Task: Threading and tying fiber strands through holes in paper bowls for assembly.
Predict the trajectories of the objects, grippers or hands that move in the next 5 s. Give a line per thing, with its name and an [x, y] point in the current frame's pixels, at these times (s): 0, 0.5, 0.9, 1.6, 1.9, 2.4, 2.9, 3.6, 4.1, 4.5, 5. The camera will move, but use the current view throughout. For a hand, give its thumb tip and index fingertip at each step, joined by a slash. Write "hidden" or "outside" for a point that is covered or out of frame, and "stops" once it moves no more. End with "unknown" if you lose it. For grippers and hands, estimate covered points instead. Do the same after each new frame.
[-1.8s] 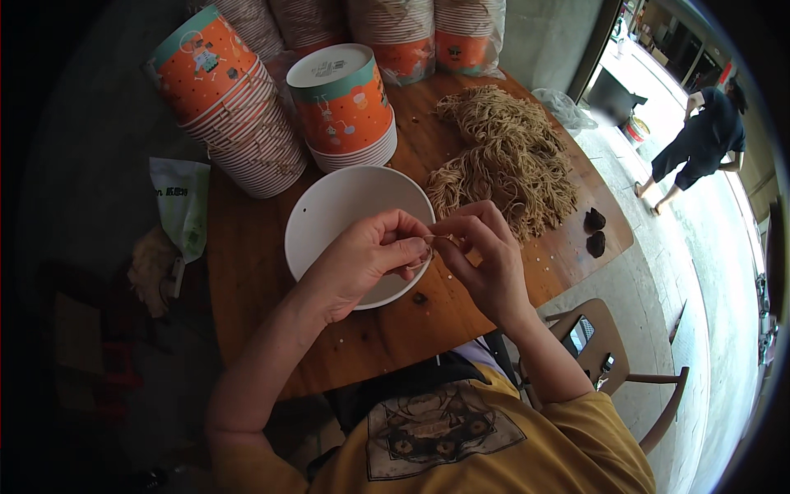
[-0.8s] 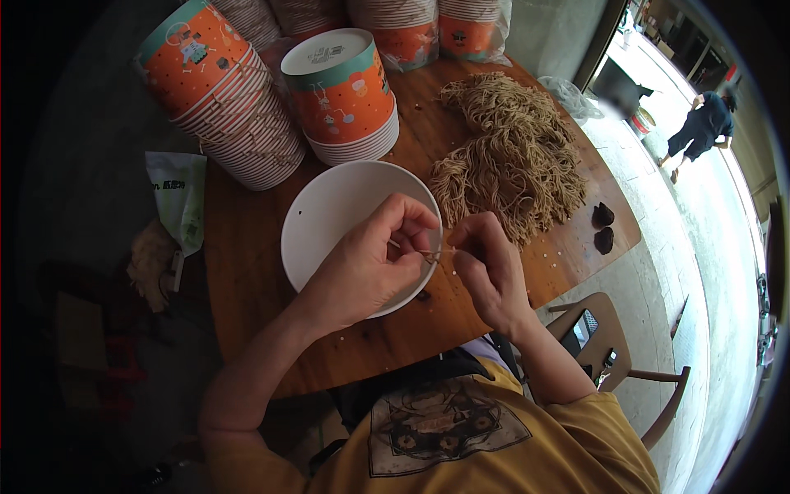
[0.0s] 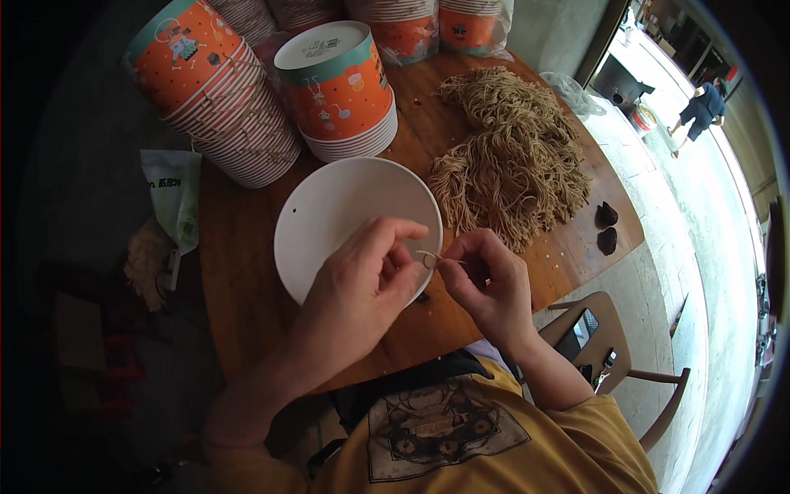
left hand: [409, 269]/[417, 234] [419, 262]/[430, 248] [418, 253]/[433, 236] [425, 262]/[426, 251] [426, 262]/[424, 253] [430, 250]/[432, 255] [433, 245]/[436, 256] [423, 245]/[429, 259] [429, 246]/[437, 259] [437, 261]/[437, 259] [434, 248]/[430, 240]

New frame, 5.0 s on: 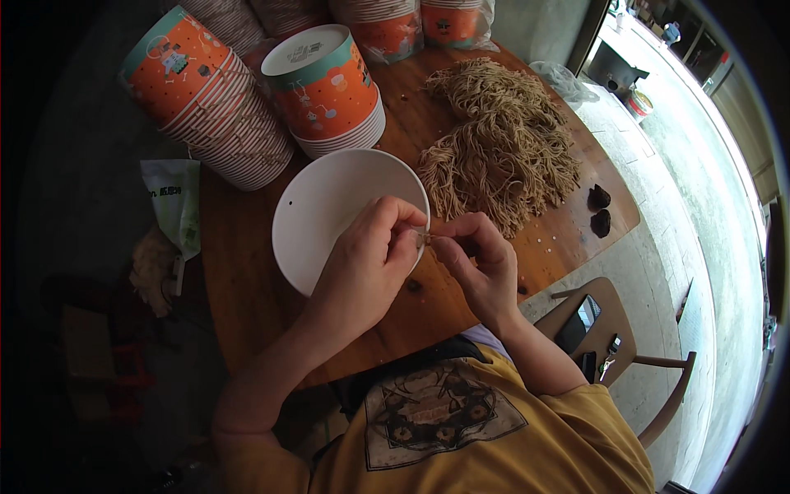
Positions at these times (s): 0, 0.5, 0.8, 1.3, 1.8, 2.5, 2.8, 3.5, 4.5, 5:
tan fiber strand: [427, 236] [426, 238] [425, 238] [424, 239] [427, 238] [424, 233] [421, 230] [424, 240] [390, 252] [371, 260]
left hand: [419, 234]/[415, 227] [408, 229]/[413, 229] [409, 239]/[407, 226] [408, 228]/[405, 229] [404, 223]/[403, 223] [414, 235]/[406, 230] [413, 236]/[403, 233] [406, 236]/[396, 235] [400, 263]/[401, 243] [335, 267]/[333, 261]
right hand: [435, 242]/[438, 236] [435, 246]/[436, 240] [433, 244]/[435, 238] [435, 248]/[436, 244] [431, 252]/[437, 236] [426, 250]/[434, 230] [433, 241]/[433, 225] [440, 250]/[445, 244] [388, 243]/[380, 232] [419, 215]/[395, 212]

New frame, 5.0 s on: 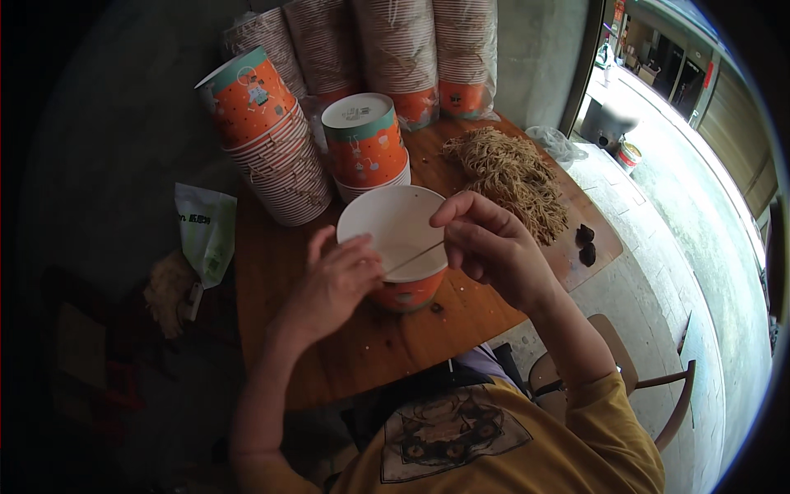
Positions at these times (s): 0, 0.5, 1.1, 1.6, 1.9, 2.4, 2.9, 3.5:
orange paper bowl with white interior: [395, 247] [362, 242] [365, 229] [344, 227] [349, 217] [348, 219] [348, 225] [361, 225]
tan fiber strand: [422, 254] [416, 216] [411, 219] [393, 180] [384, 198] [389, 211] [383, 218] [388, 224]
left hand: [376, 283]/[374, 277] [300, 241]/[305, 247] [316, 220]/[317, 203] [343, 272]/[356, 251] [373, 261]/[371, 216] [387, 259]/[391, 245] [359, 236]/[362, 221] [374, 237]/[375, 221]
right hand: [456, 222]/[439, 222] [521, 193]/[485, 181] [539, 172]/[516, 171] [503, 118]/[480, 115] [417, 234]/[414, 231] [405, 259]/[400, 254] [402, 242]/[405, 246] [402, 238]/[411, 238]

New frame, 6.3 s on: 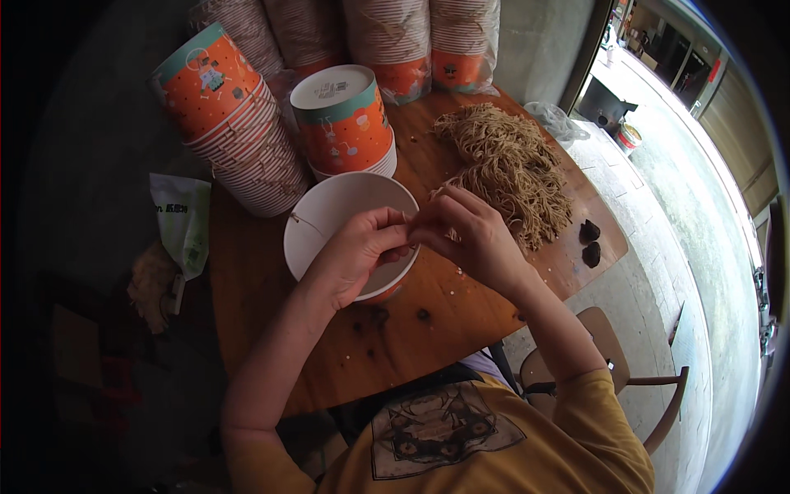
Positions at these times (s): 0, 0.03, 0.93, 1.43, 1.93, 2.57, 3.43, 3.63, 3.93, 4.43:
tan fiber strand: [409, 228] [413, 230] [411, 222] [422, 228] [413, 229] [410, 245] [409, 250] [400, 249] stops
left hand: [410, 227]/[416, 225] [411, 228]/[417, 225] [415, 237]/[415, 222] [413, 240]/[411, 201] [408, 233]/[396, 200] [405, 244]/[396, 223] [399, 248]/[394, 228] [395, 249]/[392, 227] [392, 247]/[389, 227] [386, 255]/[387, 235]
right hand: [416, 236]/[428, 220] [417, 235]/[432, 222] [436, 228]/[421, 216] [443, 238]/[435, 220] [427, 239]/[427, 225] [423, 248]/[423, 234] [427, 247]/[422, 236] [411, 258]/[414, 240] stops

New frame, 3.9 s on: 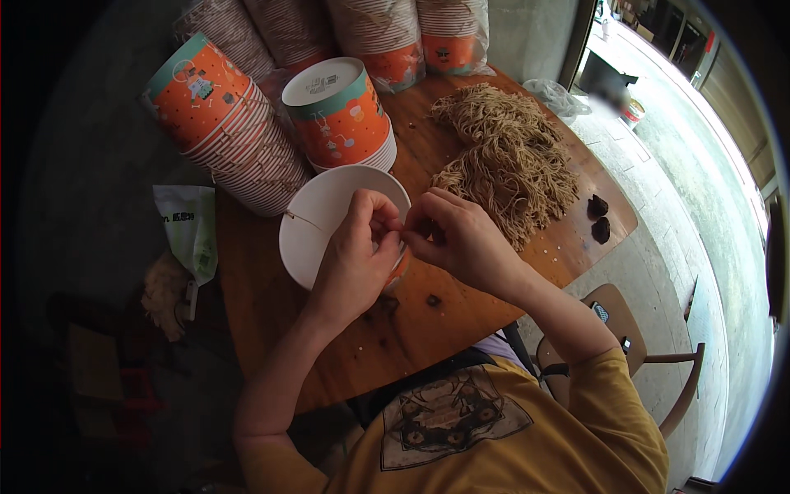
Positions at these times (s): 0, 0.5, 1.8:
left hand: [395, 234]/[390, 214] [389, 242]/[389, 222] [404, 227]/[403, 202]

